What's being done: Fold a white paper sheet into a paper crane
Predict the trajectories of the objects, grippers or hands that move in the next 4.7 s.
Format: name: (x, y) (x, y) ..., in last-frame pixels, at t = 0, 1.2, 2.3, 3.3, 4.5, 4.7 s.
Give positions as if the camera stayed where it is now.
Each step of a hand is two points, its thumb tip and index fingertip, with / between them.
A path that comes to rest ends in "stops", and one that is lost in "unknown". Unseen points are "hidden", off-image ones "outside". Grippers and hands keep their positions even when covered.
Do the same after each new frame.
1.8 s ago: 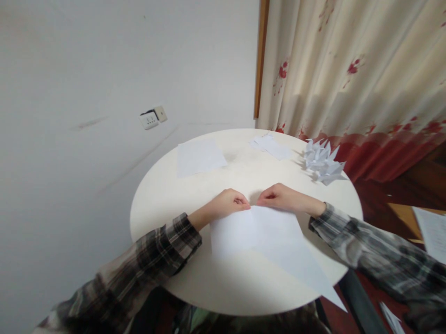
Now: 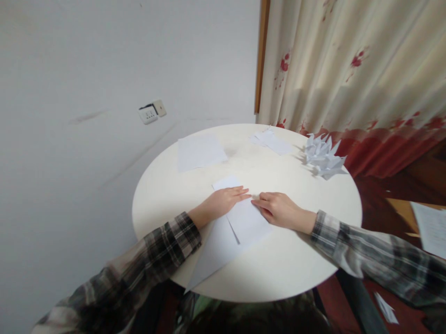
white paper sheet: (233, 225) (232, 226) (245, 200) (251, 192) (255, 195) (255, 195)
left hand: (240, 202)/(250, 197) (238, 200)/(249, 197) (233, 220)/(247, 229) (234, 196)/(246, 193) (230, 196)/(246, 193) (230, 196)/(245, 193)
right hand: (260, 209)/(253, 206) (284, 239)/(270, 235) (275, 213)/(263, 209) (259, 213)/(248, 213) (288, 232)/(274, 230) (292, 235)/(277, 233)

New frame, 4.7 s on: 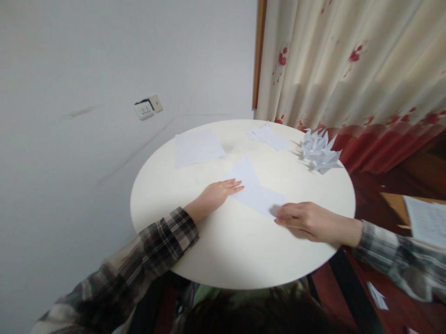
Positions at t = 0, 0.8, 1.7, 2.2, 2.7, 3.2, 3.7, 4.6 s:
white paper sheet: (252, 190) (253, 192) (243, 187) (244, 186) (246, 188) stops
left hand: (228, 191)/(243, 189) (227, 192)/(243, 189) (246, 213)/(254, 206) (245, 213)/(253, 208) (233, 212)/(242, 209) (220, 212)/(230, 208) (223, 205)/(231, 203) (236, 205)/(248, 204)
right hand: (289, 228)/(274, 226) (295, 231)/(277, 228) (269, 207)/(255, 203) stops

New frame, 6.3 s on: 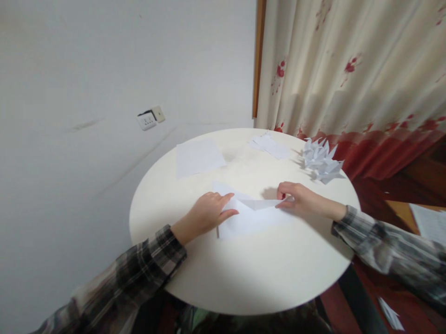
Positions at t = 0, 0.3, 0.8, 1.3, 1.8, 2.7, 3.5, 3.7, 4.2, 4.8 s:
white paper sheet: (249, 213) (244, 215) (251, 235) (247, 265) (242, 266) (238, 265) (245, 254) (248, 234) (248, 211) (252, 234)
left hand: (238, 212)/(232, 196) (233, 233)/(226, 213) (238, 225)/(230, 226) (247, 214)/(246, 213) (242, 206)/(244, 203) (241, 206)/(241, 202) (246, 207)/(243, 195) (244, 205)/(241, 203) (237, 244)/(246, 235) (248, 210)/(246, 201)
right hand: (277, 206)/(281, 204) (285, 197)/(286, 200) (286, 196)/(277, 202) (263, 196)/(258, 188) (261, 195)/(257, 194) (259, 193)/(256, 191) (259, 185)/(260, 180) (275, 169)/(275, 163) (288, 161)/(283, 164) (255, 204)/(262, 195)

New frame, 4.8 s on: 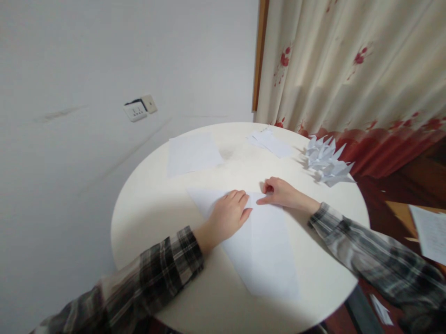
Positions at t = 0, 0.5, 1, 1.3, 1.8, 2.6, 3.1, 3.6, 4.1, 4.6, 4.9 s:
left hand: (251, 209)/(250, 200) (249, 206)/(250, 195) (250, 209)/(246, 210) (250, 208)/(246, 209) (250, 205)/(246, 205) (245, 204)/(248, 197) (246, 204)/(249, 197) (243, 207)/(249, 201) (241, 208)/(249, 199) (241, 208)/(249, 199) (243, 209)/(249, 205)
right hand: (258, 203)/(266, 195) (257, 191)/(259, 188) (260, 192)/(260, 188) (261, 192)/(261, 187) (260, 191)/(260, 185) (260, 190)/(260, 185) (260, 190)/(260, 185) (261, 190)/(262, 182) stops

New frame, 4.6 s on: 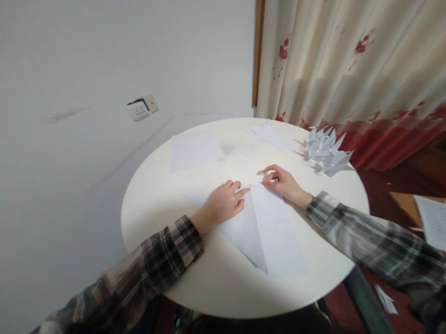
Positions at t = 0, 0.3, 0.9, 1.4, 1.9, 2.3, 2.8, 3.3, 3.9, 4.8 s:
right hand: (263, 183)/(263, 174) (262, 182)/(264, 173) (264, 186)/(266, 176) (265, 186)/(266, 176) (265, 186)/(266, 176) (266, 186)/(267, 176) (265, 183)/(267, 184) (267, 185)/(271, 186) (265, 185)/(268, 184) (265, 188)/(266, 185)

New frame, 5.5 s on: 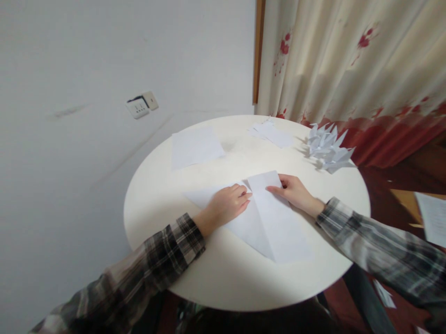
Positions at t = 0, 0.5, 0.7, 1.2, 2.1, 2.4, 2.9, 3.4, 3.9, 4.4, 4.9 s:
white paper sheet: (259, 216) (259, 215) (259, 212) (258, 212) (259, 212) (259, 211) (259, 211) (259, 210) (259, 210) (258, 207) (258, 206)

